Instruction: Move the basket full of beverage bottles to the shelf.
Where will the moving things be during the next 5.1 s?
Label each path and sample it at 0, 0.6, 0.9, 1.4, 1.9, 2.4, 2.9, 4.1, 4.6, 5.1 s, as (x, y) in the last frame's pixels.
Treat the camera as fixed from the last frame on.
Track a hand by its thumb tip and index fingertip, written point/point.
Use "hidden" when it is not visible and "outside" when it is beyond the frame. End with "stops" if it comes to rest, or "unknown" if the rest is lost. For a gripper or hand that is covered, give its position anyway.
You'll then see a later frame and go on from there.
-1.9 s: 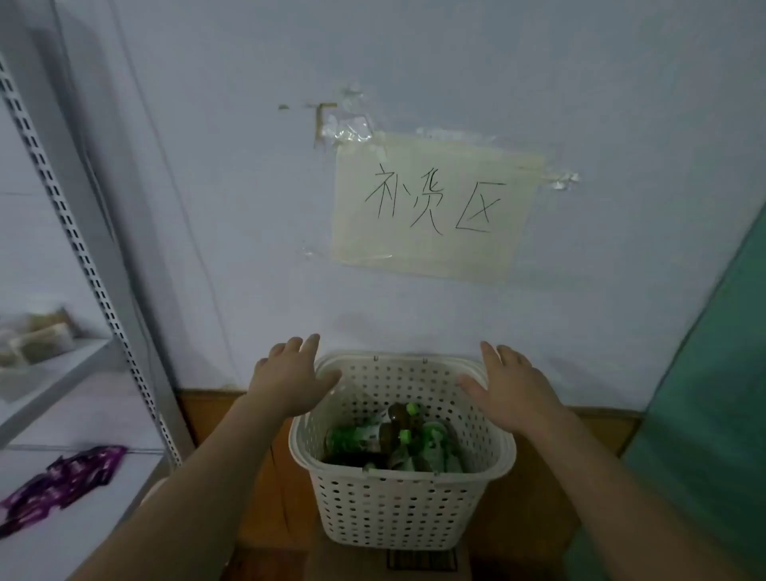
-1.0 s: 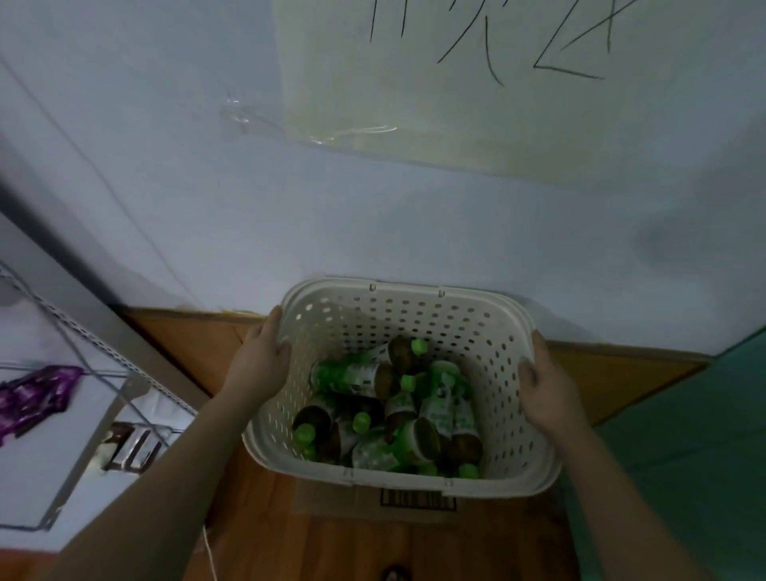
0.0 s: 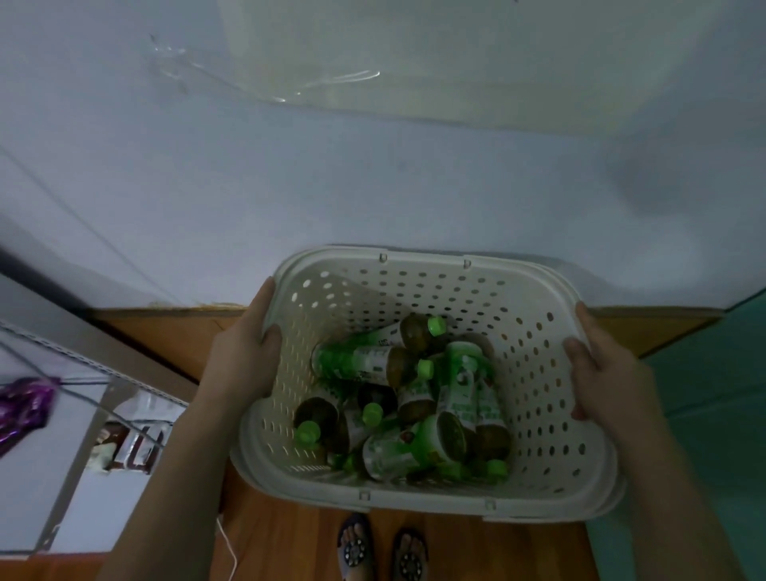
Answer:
white perforated plastic basket: (425, 383) (543, 458) outside outside hidden hidden hidden hidden hidden hidden
green tea bottle with green cap: (413, 448) (488, 501) outside outside hidden hidden hidden hidden hidden hidden
green tea bottle with green cap: (366, 364) (493, 426) (561, 546) outside hidden hidden hidden hidden hidden hidden
green tea bottle with green cap: (318, 410) (397, 411) (444, 459) outside outside hidden hidden hidden hidden hidden
green tea bottle with green cap: (401, 334) (537, 383) (622, 514) outside hidden hidden hidden hidden hidden hidden
left hand: (274, 326)/(270, 279) (391, 306)/(409, 248) (482, 359)/(515, 307) outside unknown
right hand: (570, 342)/(583, 306) outside outside unknown

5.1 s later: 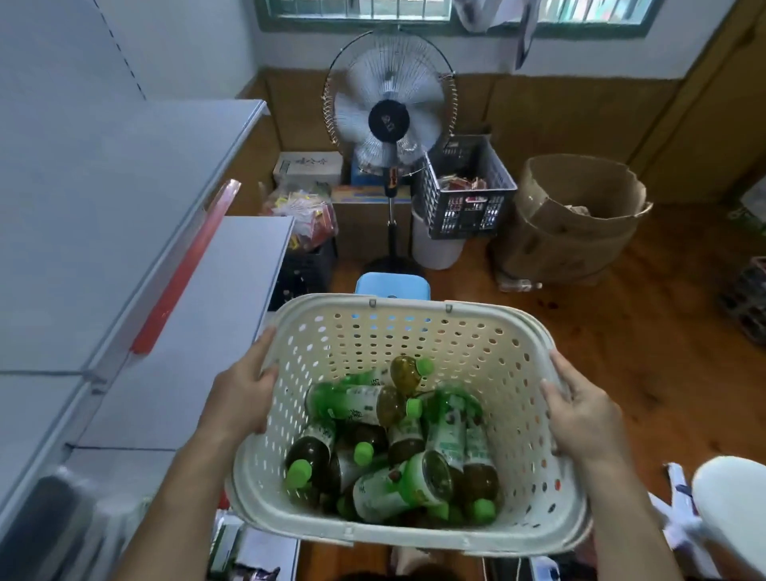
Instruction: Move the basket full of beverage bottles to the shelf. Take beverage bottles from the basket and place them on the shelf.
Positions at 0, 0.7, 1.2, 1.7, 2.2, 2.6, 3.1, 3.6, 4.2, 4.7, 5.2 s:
white perforated plastic basket: (409, 423) (404, 268) (395, 239) (396, 249) stops
green tea bottle with green cap: (402, 486) (399, 301) (392, 265) (393, 273) (390, 273) (390, 273) (400, 242) (369, 223) (350, 227) (353, 204) (333, 135)
green tea bottle with green cap: (357, 404) (368, 197) (367, 168) (372, 176) (372, 174) (372, 174) (372, 174) (372, 174) (372, 221) (378, 168) (354, 107)
green tea bottle with green cap: (310, 452) (339, 308) (343, 276) (345, 284) stops
green tea bottle with green cap: (391, 375) (390, 254) (385, 229) (386, 238) stops
left hand: (275, 367)/(276, 325) (317, 240)/(315, 214) (326, 216)/(323, 197) (330, 228)/(327, 210) (345, 227)/(337, 208) (379, 267)/(370, 261) (372, 245)/(370, 270) (368, 217)/(359, 222) (364, 221)/(346, 224) (360, 187)/(349, 202) (328, 105)/(316, 124)
right hand: (549, 385)/(553, 354) (487, 237)/(493, 221) (465, 217)/(471, 203) (461, 227)/(467, 216) (434, 222)/(448, 211) (396, 290)/(398, 272) (414, 244)/(422, 249) (387, 238)/(385, 244) (396, 261)/(394, 259) (391, 201)/(391, 199) (351, 98)/(351, 105)

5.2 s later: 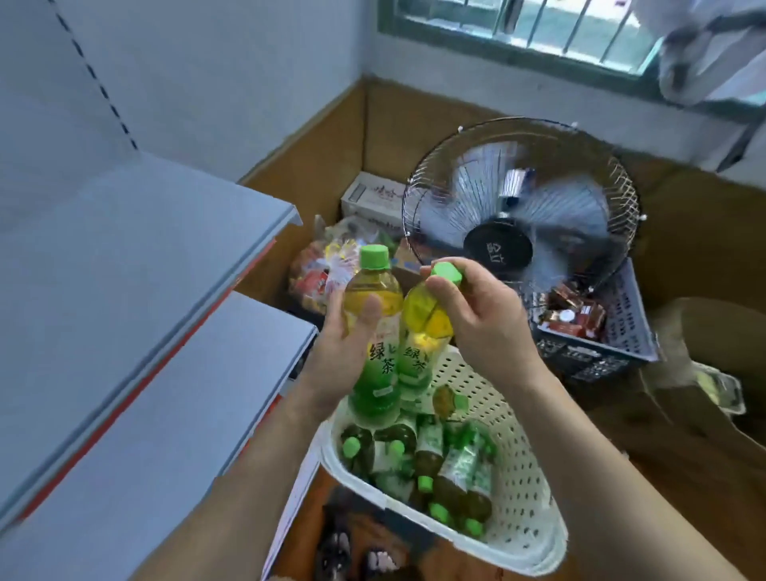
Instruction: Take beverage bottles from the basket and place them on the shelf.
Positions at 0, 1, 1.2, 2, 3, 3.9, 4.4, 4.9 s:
green tea bottle with green cap: (373, 338) outside outside outside outside outside outside outside
green tea bottle with green cap: (424, 335) outside outside outside outside outside outside outside

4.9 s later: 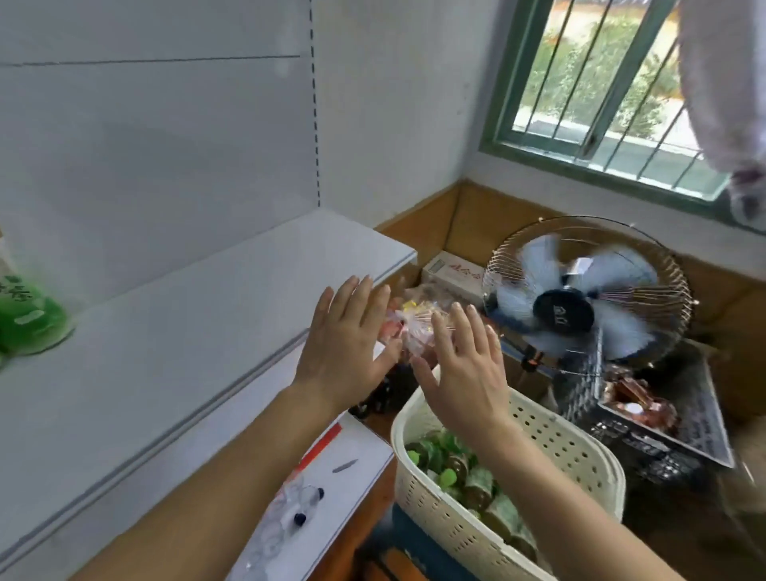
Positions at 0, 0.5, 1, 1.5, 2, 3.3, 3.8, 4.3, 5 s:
green tea bottle with green cap: hidden hidden hidden (428, 454) (445, 451) (472, 335) (312, 264) (112, 292) (107, 279)
green tea bottle with green cap: hidden (492, 445) (492, 445) (486, 446) (493, 442) (505, 331) (365, 253) (183, 273) (173, 259)
left hand: (400, 340)/(384, 293) (519, 423)/(508, 383) (465, 458)/(451, 422) (413, 472)/(419, 452) (448, 464)/(447, 439) (481, 294)/(479, 282) (313, 190)/(314, 180) (87, 224)/(84, 204) (125, 279)/(55, 195)
right hand: (417, 353)/(439, 315) (541, 427)/(555, 403) (508, 461)/(528, 442) (500, 467)/(518, 452) (509, 462)/(517, 450) (509, 303)/(512, 275) (366, 200)/(362, 158) (166, 219)/(153, 184) (188, 309)/(191, 212)

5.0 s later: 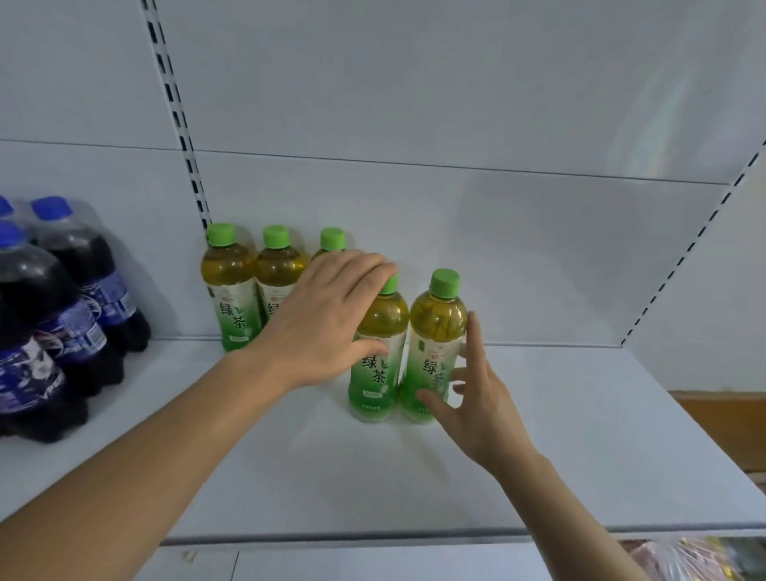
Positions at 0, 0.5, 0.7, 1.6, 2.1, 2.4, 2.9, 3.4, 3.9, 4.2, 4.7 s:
green tea bottle with green cap: (378, 347) (378, 308) (378, 306) (380, 300) (376, 292) stops
green tea bottle with green cap: (433, 347) (425, 310) (423, 303) stops
left hand: (390, 352)/(386, 266) (388, 312)/(380, 238) (389, 308)/(379, 234) (385, 301)/(376, 232) (403, 308)/(394, 235) (467, 368)/(462, 305) outside outside outside outside outside
right hand: (418, 396)/(474, 316) (416, 353)/(459, 291) (418, 344)/(456, 288) (417, 341)/(458, 282) (436, 354)/(470, 308) (489, 403)/(535, 358) outside outside outside outside outside

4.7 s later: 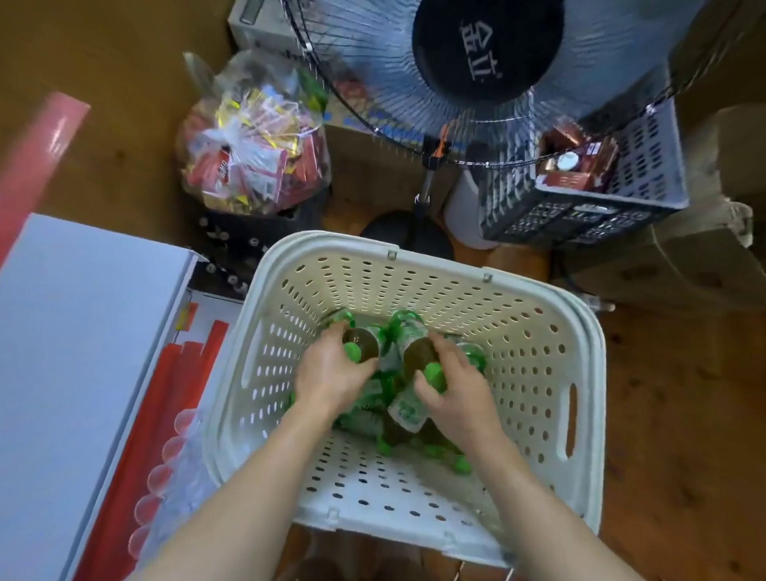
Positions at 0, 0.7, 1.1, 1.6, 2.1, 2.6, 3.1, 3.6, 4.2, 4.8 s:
green tea bottle with green cap: (363, 344) (311, 362) hidden hidden hidden hidden hidden hidden hidden hidden
green tea bottle with green cap: (418, 351) (436, 302) hidden hidden hidden hidden hidden hidden hidden hidden
left hand: (381, 360)/(348, 326) (332, 280)/(320, 230) unknown
right hand: (414, 375)/(429, 333) (446, 145)/(473, 207) unknown

